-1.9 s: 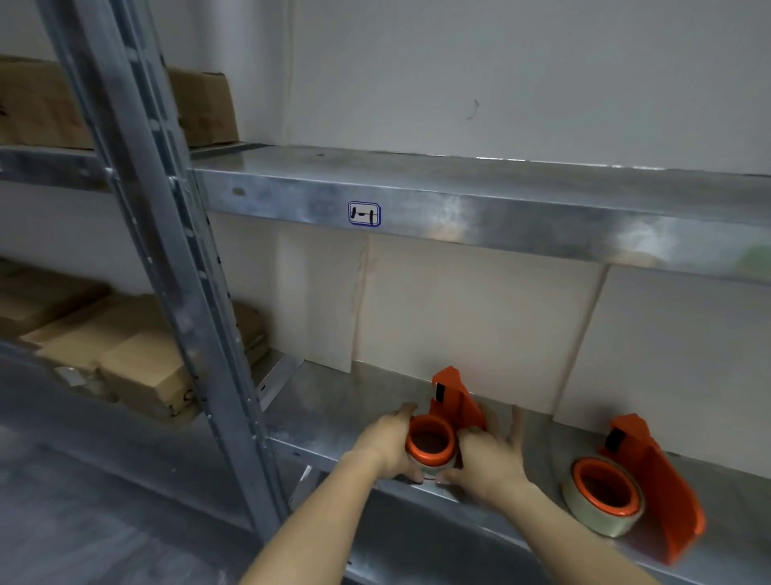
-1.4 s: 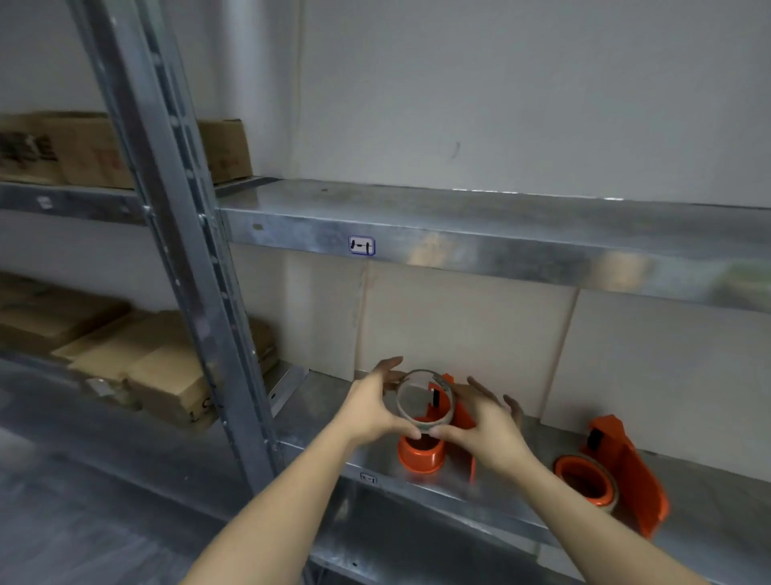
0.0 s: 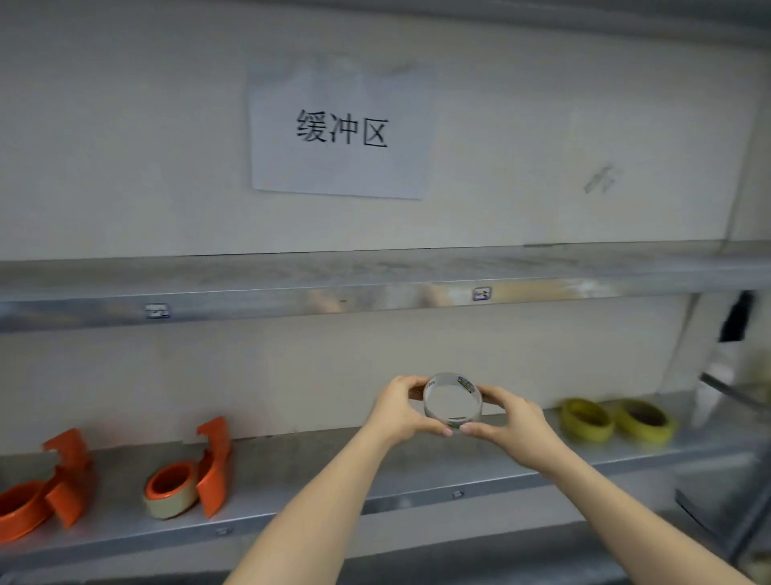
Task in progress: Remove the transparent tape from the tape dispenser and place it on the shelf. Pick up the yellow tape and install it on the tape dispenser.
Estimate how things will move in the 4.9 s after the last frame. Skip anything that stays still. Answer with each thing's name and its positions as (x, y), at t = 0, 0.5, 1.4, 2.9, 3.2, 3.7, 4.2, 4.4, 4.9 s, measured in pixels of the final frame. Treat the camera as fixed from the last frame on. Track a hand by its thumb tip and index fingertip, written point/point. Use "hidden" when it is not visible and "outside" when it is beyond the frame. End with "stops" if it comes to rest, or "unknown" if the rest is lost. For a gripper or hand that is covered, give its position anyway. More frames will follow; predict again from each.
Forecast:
transparent tape roll: (453, 402) (529, 399) (523, 435) (522, 441) (522, 441) (522, 441) (522, 441) (522, 441) hidden
yellow tape roll: (585, 421) (585, 421) (585, 421) (586, 417) (573, 390) (475, 407) (214, 464) (150, 514) (94, 481)
left hand: (453, 438)/(434, 388) (544, 427)/(512, 388) (542, 453)/(516, 423) (608, 426)/(562, 394) (553, 370)/(565, 375) (456, 374)/(464, 374) (200, 398)/(196, 406) (145, 418)/(133, 434) (85, 397)/(70, 414)
right hand: (456, 426)/(466, 388) (545, 412)/(543, 381) (544, 445)/(536, 421) (595, 422)/(593, 389) (591, 403)/(586, 361) (506, 451)/(486, 380) (193, 497)/(238, 405) (122, 458)/(143, 428) (83, 420)/(66, 430)

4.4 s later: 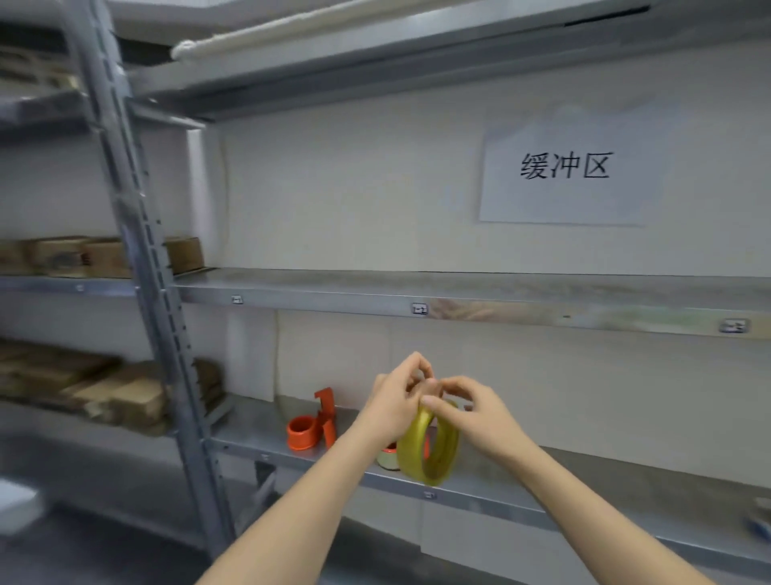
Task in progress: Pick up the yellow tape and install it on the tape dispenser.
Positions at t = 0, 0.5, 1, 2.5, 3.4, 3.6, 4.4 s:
yellow tape roll: (429, 444) (380, 412) (338, 403) (299, 401) (287, 418) (283, 411) (291, 407)
left hand: (432, 378)/(430, 385) (382, 359)/(375, 368) (343, 384)/(339, 375) (311, 390)/(313, 373) (281, 426)/(300, 400) (278, 439)/(298, 401) (293, 435)/(304, 410)
right hand: (424, 399)/(428, 384) (379, 374)/(376, 377) (332, 370)/(330, 370) (314, 378)/(306, 376) (303, 388)/(299, 390) (305, 385)/(297, 385) (308, 384)/(303, 382)

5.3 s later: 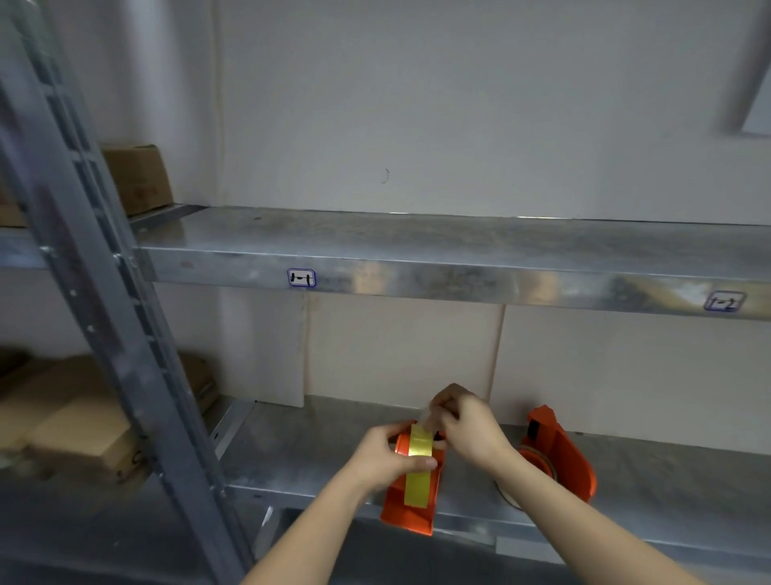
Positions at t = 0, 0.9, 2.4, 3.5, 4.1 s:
orange tape dispenser: (413, 480) (456, 453) outside outside outside
yellow tape roll: (419, 468) (444, 464) outside outside outside
left hand: (436, 466)/(415, 424) (454, 491)/(445, 431) outside outside outside
right hand: (440, 407)/(433, 409) (479, 411)/(483, 416) outside outside outside

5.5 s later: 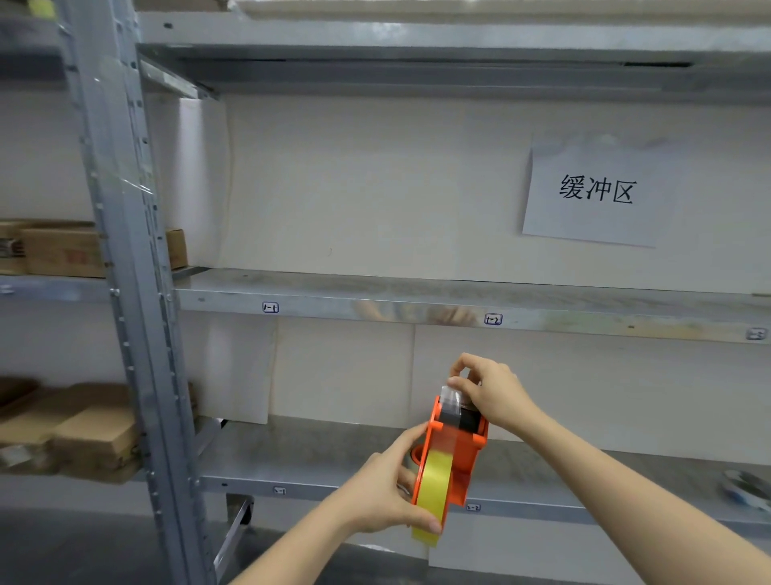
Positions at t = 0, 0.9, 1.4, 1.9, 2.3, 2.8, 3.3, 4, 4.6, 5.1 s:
orange tape dispenser: (449, 461) (443, 460) (438, 455) (431, 448) (407, 462) (388, 450) (345, 443) (326, 458) (314, 457) (313, 457)
yellow tape roll: (432, 495) (413, 488) (406, 480) (400, 474) (373, 474) (351, 446) (309, 435) (300, 453) (289, 451) (288, 452)
left hand: (446, 526)/(441, 418) (415, 522)/(412, 401) (407, 510)/(412, 393) (406, 496)/(400, 385) (374, 467)/(377, 429) (334, 418)/(347, 408) (304, 411)/(306, 401) (288, 428)/(294, 428) (294, 427)/(294, 429) (279, 469)/(287, 426)
right hand: (449, 377)/(453, 382) (441, 379)/(448, 382) (443, 393)/(439, 391) (418, 393)/(421, 390) (415, 470)/(407, 404) (417, 459)/(397, 394) (354, 436)/(356, 381) (321, 439)/(336, 410) (312, 431)/(321, 413) (309, 420)/(326, 413)

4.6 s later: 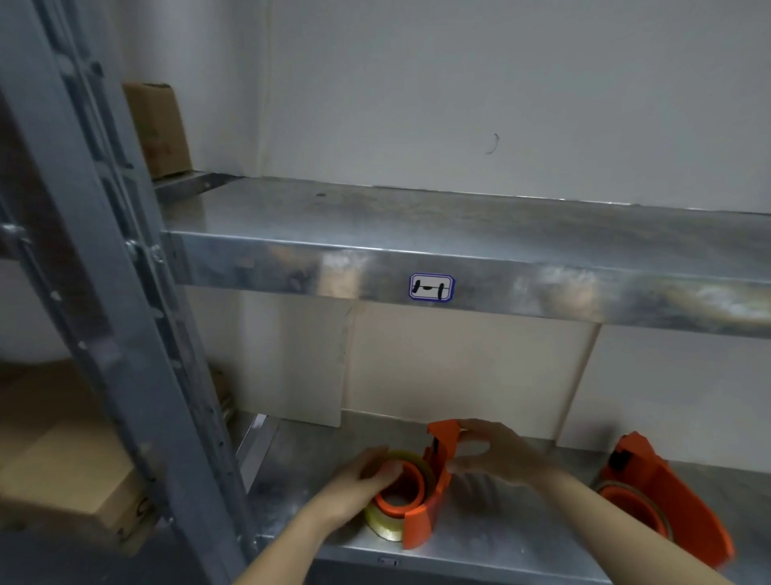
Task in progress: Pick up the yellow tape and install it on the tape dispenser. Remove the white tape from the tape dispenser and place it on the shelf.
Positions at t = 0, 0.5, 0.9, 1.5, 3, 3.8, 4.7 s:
white tape roll: (632, 513) (632, 513) (632, 513) (632, 513) (655, 495) outside outside
left hand: (411, 469)/(396, 454) (395, 545)/(384, 448) (421, 536)/(377, 415) outside/(683, 506) (687, 553)/(670, 460) outside outside
right hand: (444, 477)/(443, 435) (446, 470)/(443, 427) (494, 481)/(493, 408) outside (693, 545)/(659, 453) outside outside

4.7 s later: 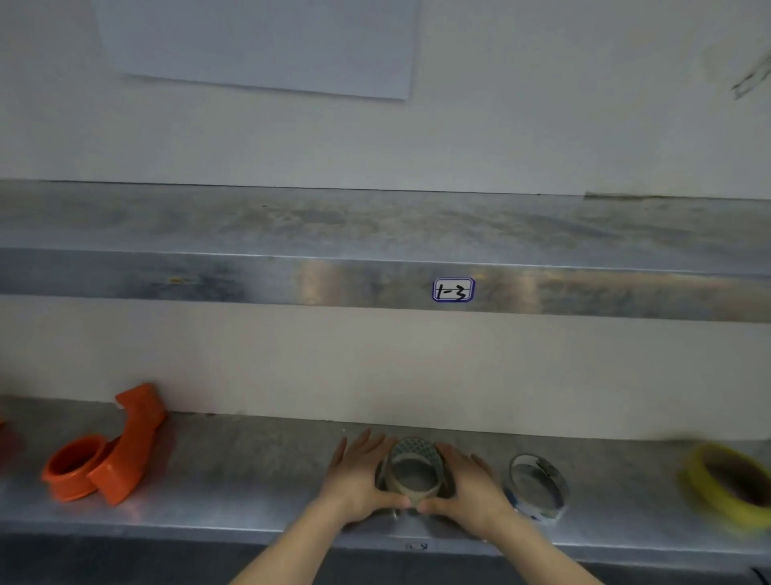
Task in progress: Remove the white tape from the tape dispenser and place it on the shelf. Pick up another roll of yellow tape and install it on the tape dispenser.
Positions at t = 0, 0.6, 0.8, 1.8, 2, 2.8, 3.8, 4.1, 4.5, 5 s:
yellow tape roll: (730, 485) (730, 485) (730, 485) (740, 480) (719, 462) (468, 453) (153, 521) outside outside outside
left hand: (415, 498)/(396, 428) (515, 469)/(509, 387) (633, 503)/(618, 418) (761, 512)/(735, 452) (723, 493)/(693, 424) (459, 404)/(468, 404) (111, 458)/(95, 471) outside outside outside
right hand: (412, 502)/(424, 442) (503, 456)/(543, 403) (637, 478)/(678, 435) (749, 503)/(732, 492) (747, 500)/(728, 484) (488, 510)/(479, 492) outside/(142, 562) outside outside outside

